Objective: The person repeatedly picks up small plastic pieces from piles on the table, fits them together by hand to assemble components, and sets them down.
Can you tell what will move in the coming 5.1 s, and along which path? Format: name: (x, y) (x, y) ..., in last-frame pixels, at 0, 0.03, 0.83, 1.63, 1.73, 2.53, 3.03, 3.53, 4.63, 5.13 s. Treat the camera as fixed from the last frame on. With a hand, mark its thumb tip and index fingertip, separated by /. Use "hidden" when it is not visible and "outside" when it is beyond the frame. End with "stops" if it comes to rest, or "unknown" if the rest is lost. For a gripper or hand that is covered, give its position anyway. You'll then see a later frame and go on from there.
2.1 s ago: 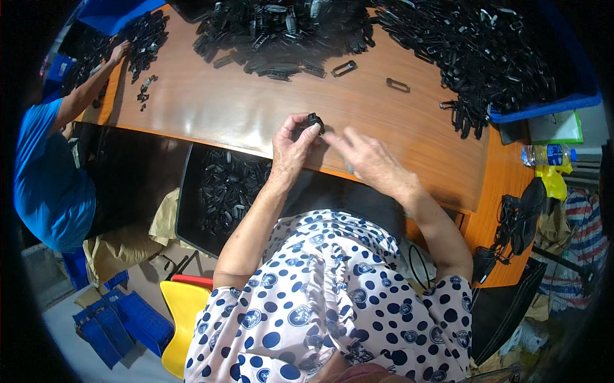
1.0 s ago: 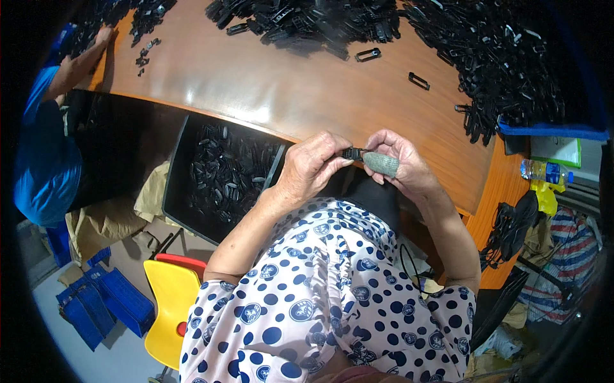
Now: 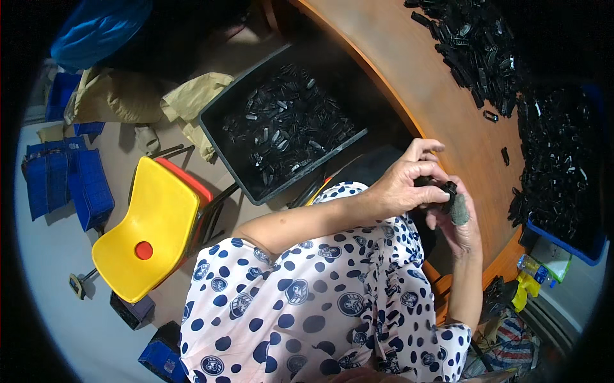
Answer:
black plastic clip body: (445, 189) (445, 189) (418, 122) hidden hidden hidden hidden hidden hidden hidden
black plastic clip body: (486, 104) (486, 104) (486, 104) (477, 106) (477, 107) (491, 173) (471, 196) (495, 171) (486, 160) (486, 160)
black plastic loop frame: (490, 116) (490, 116) (490, 116) (494, 117) (499, 125) (500, 187) (474, 201) (496, 177) hidden hidden
left hand: (442, 201)/(445, 189) (442, 199)/(445, 187) (420, 131)/(426, 112) (468, 99)/(479, 99) (469, 103)/(479, 103) (484, 176)/(490, 166) (467, 198)/(475, 191) (495, 174)/(493, 166) (476, 161)/(483, 154) (467, 139)/(473, 117)
right hand: (454, 194)/(440, 186) (453, 195)/(434, 184) (482, 166)/(490, 156) (496, 129)/(497, 113) (495, 139)/(497, 120) (504, 190)/(501, 183) (473, 204)/(468, 200) (494, 178)/(482, 150) (491, 157)/(497, 143) (484, 131)/(493, 120)

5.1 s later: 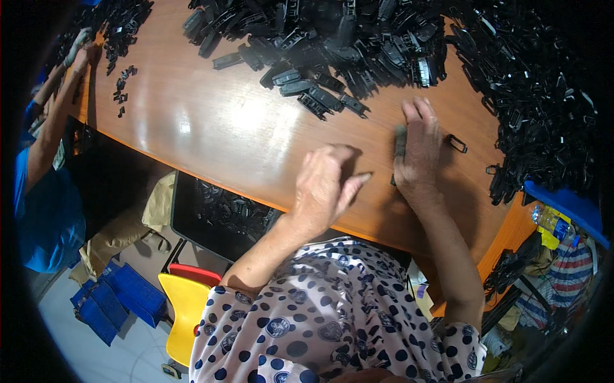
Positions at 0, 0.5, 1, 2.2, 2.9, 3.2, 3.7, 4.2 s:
black plastic clip body: hidden hidden (314, 120) (393, 234) (422, 214) (423, 178) (439, 177) (439, 177)
black plastic loop frame: (457, 144) (452, 151) (448, 159) (403, 234) (424, 218) hidden hidden hidden
black plastic clip body: hidden hidden hidden (342, 116) (342, 116) (342, 116) (349, 113) (389, 170)
left hand: (364, 176)/(353, 150) (319, 108)/(303, 94) (316, 129)/(304, 129) (383, 236)/(388, 224) (408, 214)/(414, 192) (394, 186)/(393, 152) (330, 118)/(336, 109) (388, 180)/(380, 177)
right hand: (400, 127)/(407, 102) (446, 141)/(445, 120) (450, 164)/(451, 145) (410, 239)/(409, 226) (429, 241)/(408, 180) (424, 194)/(420, 150) (498, 170)/(498, 161) (460, 173)/(462, 152)

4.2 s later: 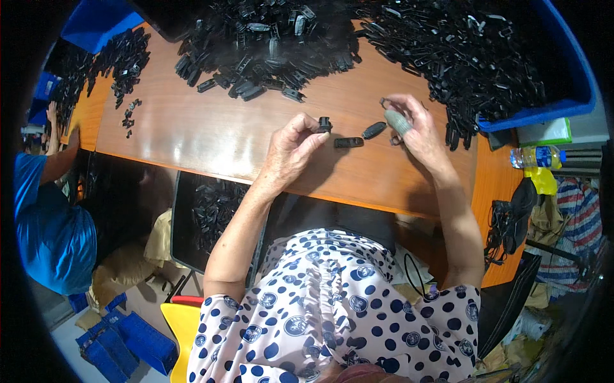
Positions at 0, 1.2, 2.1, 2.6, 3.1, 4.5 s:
black plastic clip body: (322, 125) (358, 193) (340, 135) (362, 114) (356, 115) (356, 115)
black plastic loop frame: (389, 105) (367, 193) (346, 139) hidden hidden hidden
black plastic clip body: (294, 95) (294, 95) (294, 95) (298, 96) (308, 107) (378, 197)
black plastic loop frame: hidden (401, 137) (401, 137) (400, 138) (398, 138) (388, 199)
left hand: (325, 135)/(319, 135) (355, 202)/(358, 185) (342, 138)/(353, 136) (295, 108)/(295, 92) (301, 119)/(306, 106) (376, 207)/(378, 188)
right hand: (388, 116)/(386, 102) (371, 196)/(370, 189) (350, 147)/(337, 127) (368, 123)/(363, 108) (406, 145)/(401, 132) (394, 202)/(389, 192)

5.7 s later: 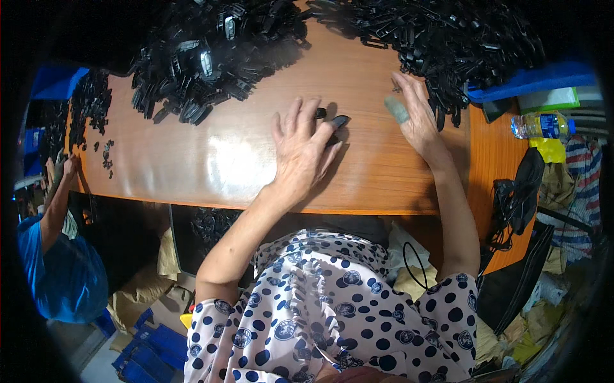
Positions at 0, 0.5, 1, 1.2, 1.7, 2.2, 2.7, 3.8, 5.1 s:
bunch of black plastic loop frames: hidden hidden hidden (414, 59) (413, 64) (354, 80) stops
black plastic clip body: hidden hidden hidden hidden hidden (224, 128) (243, 146) (316, 186) (311, 196)
black plastic loop frame: hidden hidden hidden hidden hidden hidden (360, 90) (332, 187) (319, 200)
left hand: (337, 146)/(332, 126) (264, 181)/(254, 168) (185, 199)/(175, 188) (200, 136)/(194, 119) (222, 115)/(223, 104) (224, 135)/(221, 119) (234, 143)/(243, 133) (316, 198)/(318, 180) (309, 210)/(311, 190)
right hand: (381, 107)/(391, 76) (258, 165)/(250, 148) (219, 196)/(210, 181) (378, 121)/(386, 103) (414, 79)/(428, 63) (383, 86)/(382, 72) (369, 97)/(366, 86) (339, 195)/(335, 174) (303, 219)/(300, 169)

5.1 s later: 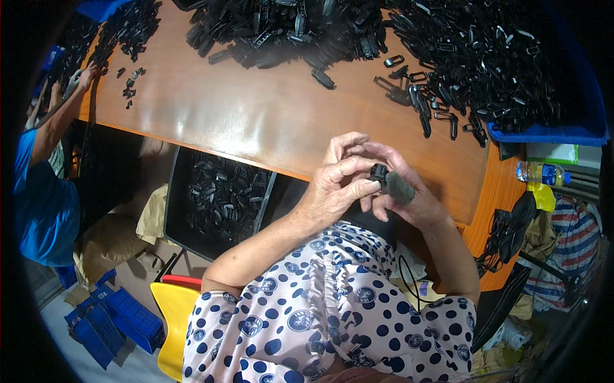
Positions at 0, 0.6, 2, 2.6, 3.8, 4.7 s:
black plastic clip body: (378, 174) (352, 127) hidden hidden hidden hidden
black plastic loop frame: (385, 179) (357, 129) hidden hidden hidden hidden
black plastic clip body: (323, 79) (323, 79) (359, 161) (367, 186) hidden (330, 141)
black plastic loop frame: hidden hidden (384, 168) (377, 187) hidden hidden
black plastic clip body: hidden hidden (320, 75) (320, 75) (318, 56) (354, 122)
left hand: (375, 186)/(379, 169) (358, 124)/(368, 127) (360, 170)/(368, 147) (363, 193)/(367, 176) (312, 89)/(318, 75) (346, 116)/(348, 102)
right hand: (374, 191)/(363, 151) (357, 136)/(351, 108) (397, 172)/(386, 155) (383, 194)/(381, 179) (395, 115)/(401, 99) (400, 109)/(397, 91)

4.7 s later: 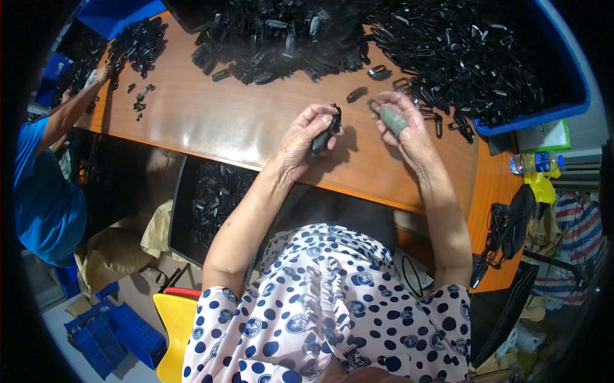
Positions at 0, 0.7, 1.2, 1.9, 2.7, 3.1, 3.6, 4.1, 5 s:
black plastic clip body: (335, 119) (363, 177) (334, 191) (255, 184) hidden hidden hidden hidden hidden
black plastic loop frame: (376, 106) (374, 165) (344, 183) (291, 184) hidden hidden hidden hidden hidden
black plastic clip body: hidden hidden hidden hidden (261, 79) (265, 80) (299, 113) (346, 154) (357, 144)
black plastic loop frame: (357, 94) (357, 94) (357, 94) (357, 94) (357, 94) (355, 99) (344, 112) (361, 156) (365, 152)
left hand: (332, 119)/(334, 108) (358, 172)/(364, 147) (334, 189)/(335, 176) (281, 184)/(287, 173) (233, 188)/(223, 172) (261, 88)/(260, 78) (305, 125)/(297, 103) (344, 164)/(347, 147) (353, 149)/(353, 132)
right hand: (381, 110)/(378, 95) (380, 170)/(376, 154) (349, 179)/(353, 172) (292, 178)/(284, 150) (313, 159)/(305, 124) (364, 98)/(353, 90) (347, 115)/(344, 105) (367, 160)/(361, 147) (370, 160)/(353, 130)

